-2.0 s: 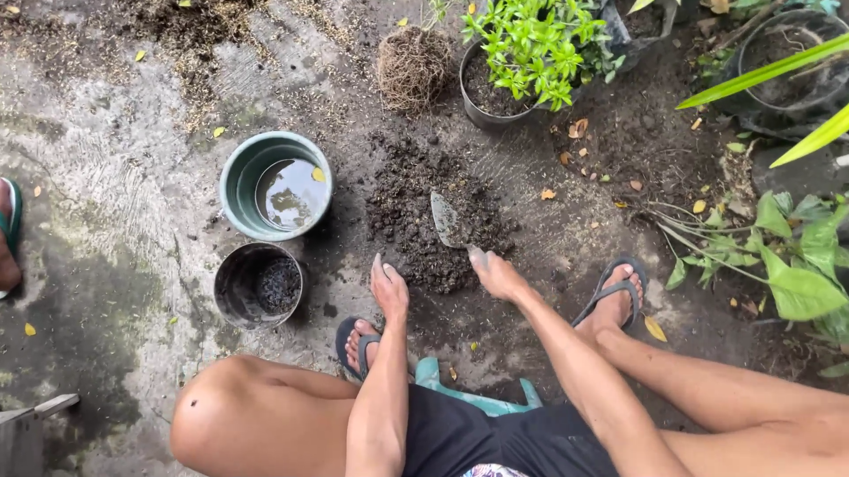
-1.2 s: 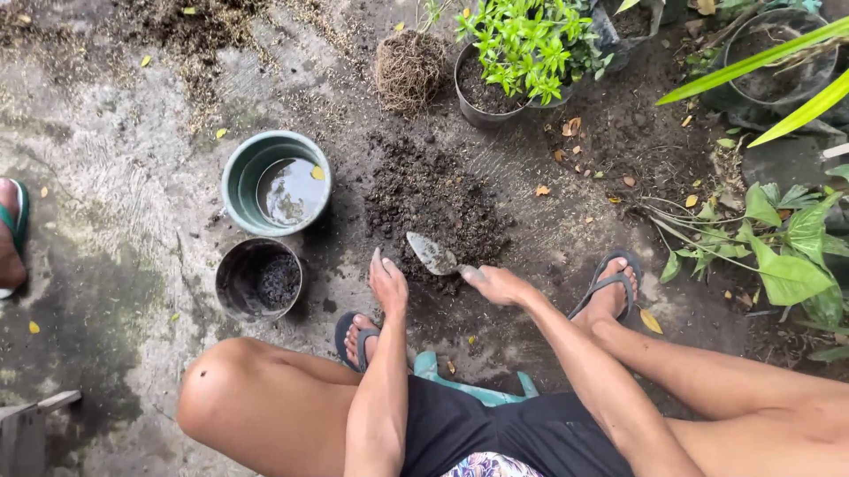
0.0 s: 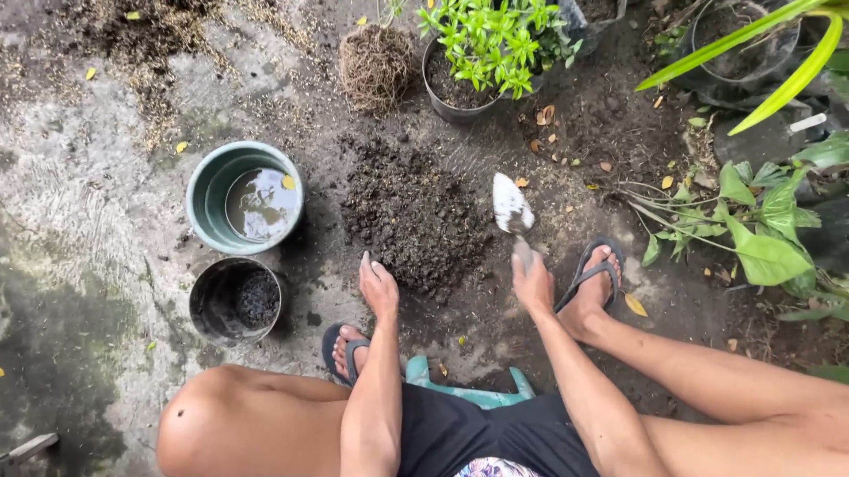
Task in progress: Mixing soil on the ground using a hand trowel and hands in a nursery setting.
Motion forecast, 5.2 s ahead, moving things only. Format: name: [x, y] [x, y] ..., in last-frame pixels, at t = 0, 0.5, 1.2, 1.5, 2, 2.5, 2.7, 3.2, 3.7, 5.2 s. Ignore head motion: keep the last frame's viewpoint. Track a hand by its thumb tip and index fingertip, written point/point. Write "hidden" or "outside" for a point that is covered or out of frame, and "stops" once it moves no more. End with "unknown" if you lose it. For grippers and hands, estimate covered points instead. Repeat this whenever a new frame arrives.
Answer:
metal hand trowel: [515, 217] [474, 246] [452, 218] [445, 230] [425, 225] [426, 250] [433, 237] [426, 237] [413, 250] [460, 248]
right hand: [510, 258]/[522, 255] [468, 273]/[479, 268] [440, 261]/[458, 244] [449, 260]/[456, 234] [433, 264]/[443, 264] [443, 264]/[459, 273] [460, 245]/[475, 267] [448, 251]/[467, 274] [427, 271]/[451, 267] [504, 264]/[511, 247]

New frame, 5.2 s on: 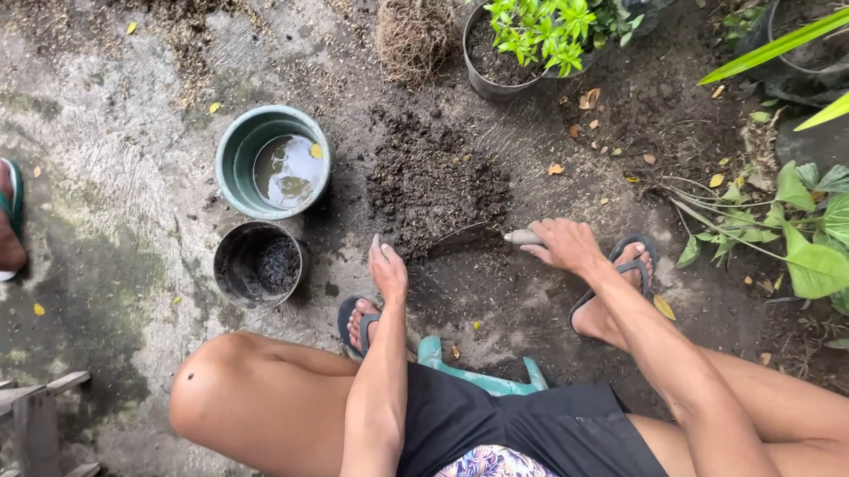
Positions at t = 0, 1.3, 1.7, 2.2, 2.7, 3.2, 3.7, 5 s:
metal hand trowel: [483, 232] [548, 191] [488, 230] [513, 194] [488, 209] [485, 190] [520, 140] [451, 155]
left hand: [382, 247]/[376, 235] [390, 243]/[384, 230] [388, 244]/[383, 232] [383, 244]/[378, 231] [380, 248]/[375, 236] [375, 252]/[369, 239] [376, 252]/[369, 240] [365, 255]/[359, 243]
right hand: [527, 252]/[537, 235] [573, 219]/[584, 233] [501, 258]/[478, 279] [539, 211]/[517, 241] [515, 220]/[503, 254] [511, 198]/[504, 233] [531, 167]/[549, 177] [486, 186]/[495, 175]

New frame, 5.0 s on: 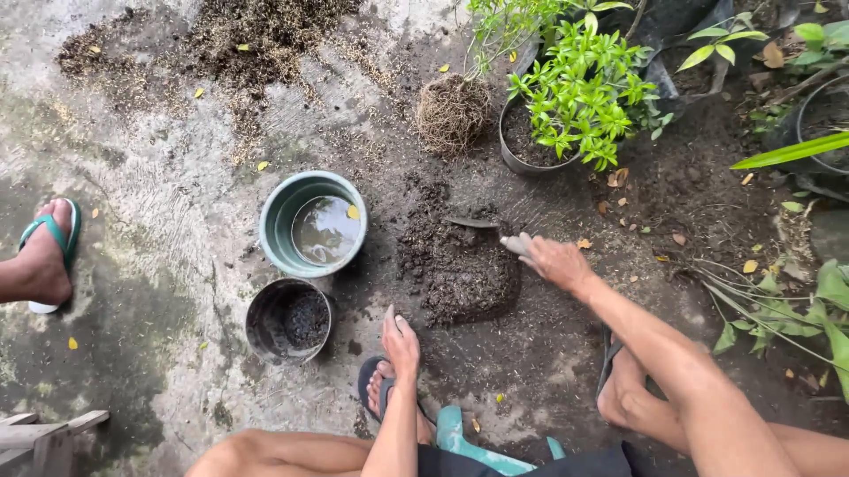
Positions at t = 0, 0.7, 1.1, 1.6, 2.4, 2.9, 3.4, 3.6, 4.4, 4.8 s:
metal hand trowel: [488, 228] [498, 258] [469, 249] [467, 232] [487, 271] [454, 265] [447, 273] [463, 285] [443, 347] [442, 313]
left hand: [397, 319]/[391, 305] [418, 315]/[411, 302] [418, 313]/[411, 300] [412, 318]/[405, 303] [417, 318]/[410, 304] [413, 320]/[407, 306] [411, 317]/[404, 303] [409, 319]/[403, 306] [377, 322]/[366, 311] [377, 324]/[367, 313]
right hand: [522, 261]/[531, 250] [532, 286]/[537, 291] [489, 273]/[504, 282] [489, 262]/[504, 259] [513, 296]/[535, 298] [463, 297]/[484, 292] [455, 299]/[476, 299] [471, 309]/[494, 310] [464, 344]/[477, 369] [469, 323]/[462, 349]

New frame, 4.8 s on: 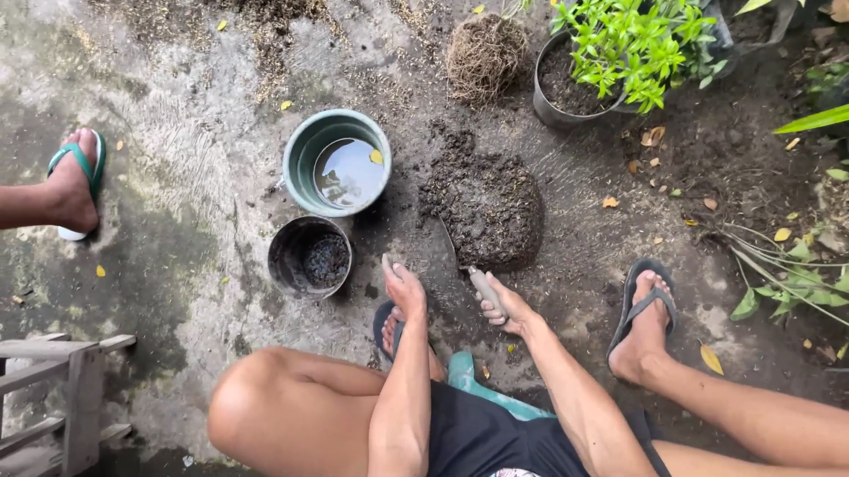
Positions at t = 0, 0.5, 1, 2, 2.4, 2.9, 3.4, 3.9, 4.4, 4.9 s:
metal hand trowel: [460, 260] [425, 238] [431, 229] [512, 195] [479, 206] [479, 237] [503, 200] [497, 242] [482, 235] [498, 197]
left hand: [395, 266]/[385, 255] [396, 265]/[387, 255] [397, 266]/[390, 255] [411, 262]/[404, 250] [412, 261]/[405, 250] [415, 260]/[408, 247] [409, 262]/[403, 250] stops
right hand: [487, 270]/[478, 296] [435, 266]/[446, 277] [452, 254]/[445, 274] [530, 230]/[537, 253] [476, 243]/[497, 245] [500, 256]/[513, 270] [521, 221]/[530, 246] [526, 253]/[543, 275] [493, 266]/[515, 268] [504, 227]/[523, 231]

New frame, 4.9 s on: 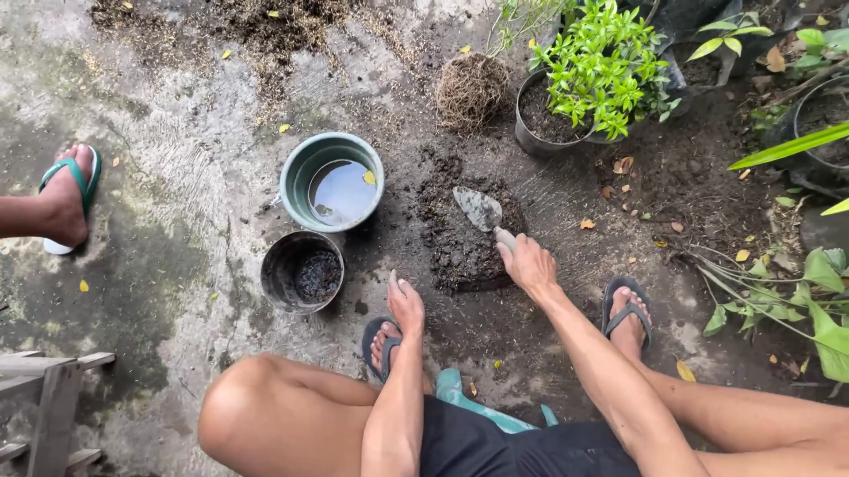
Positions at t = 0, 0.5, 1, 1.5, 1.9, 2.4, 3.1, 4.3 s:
metal hand trowel: [486, 216] [423, 257] [423, 231] [438, 240] [455, 247] [485, 263] [479, 224] [468, 231]
right hand: [492, 244]/[509, 249] [442, 280]/[449, 298] [431, 255]/[439, 269] [450, 261]/[432, 275] [471, 275]/[450, 286] [512, 284]/[493, 302] [492, 283]/[505, 286] [466, 252]/[483, 257]

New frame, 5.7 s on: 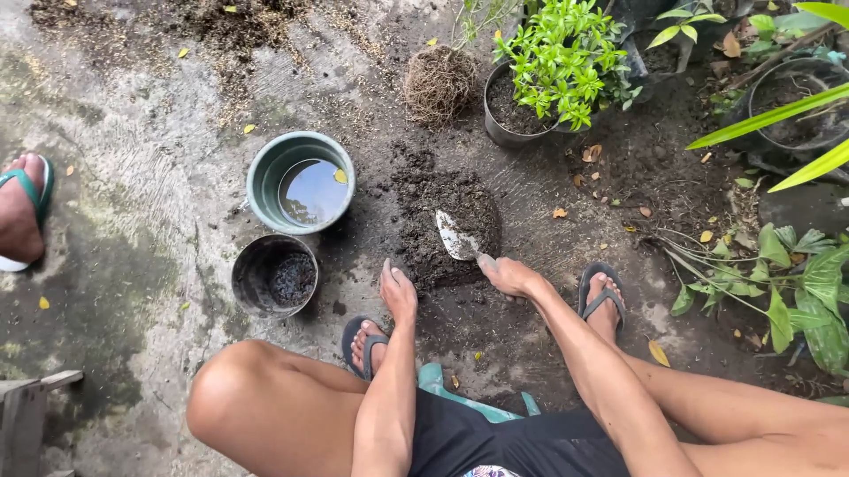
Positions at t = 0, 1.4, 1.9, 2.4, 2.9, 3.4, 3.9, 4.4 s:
metal hand trowel: [463, 244] [452, 234] [456, 208] [467, 216] [476, 221] [449, 212] [493, 209] [500, 228]
right hand: [482, 266]/[494, 276] [471, 244]/[487, 272] [488, 233]/[489, 213] [514, 219]/[513, 217] [520, 225]/[512, 218] [494, 215]/[481, 210] [543, 232]/[539, 215] [541, 257]/[545, 242]

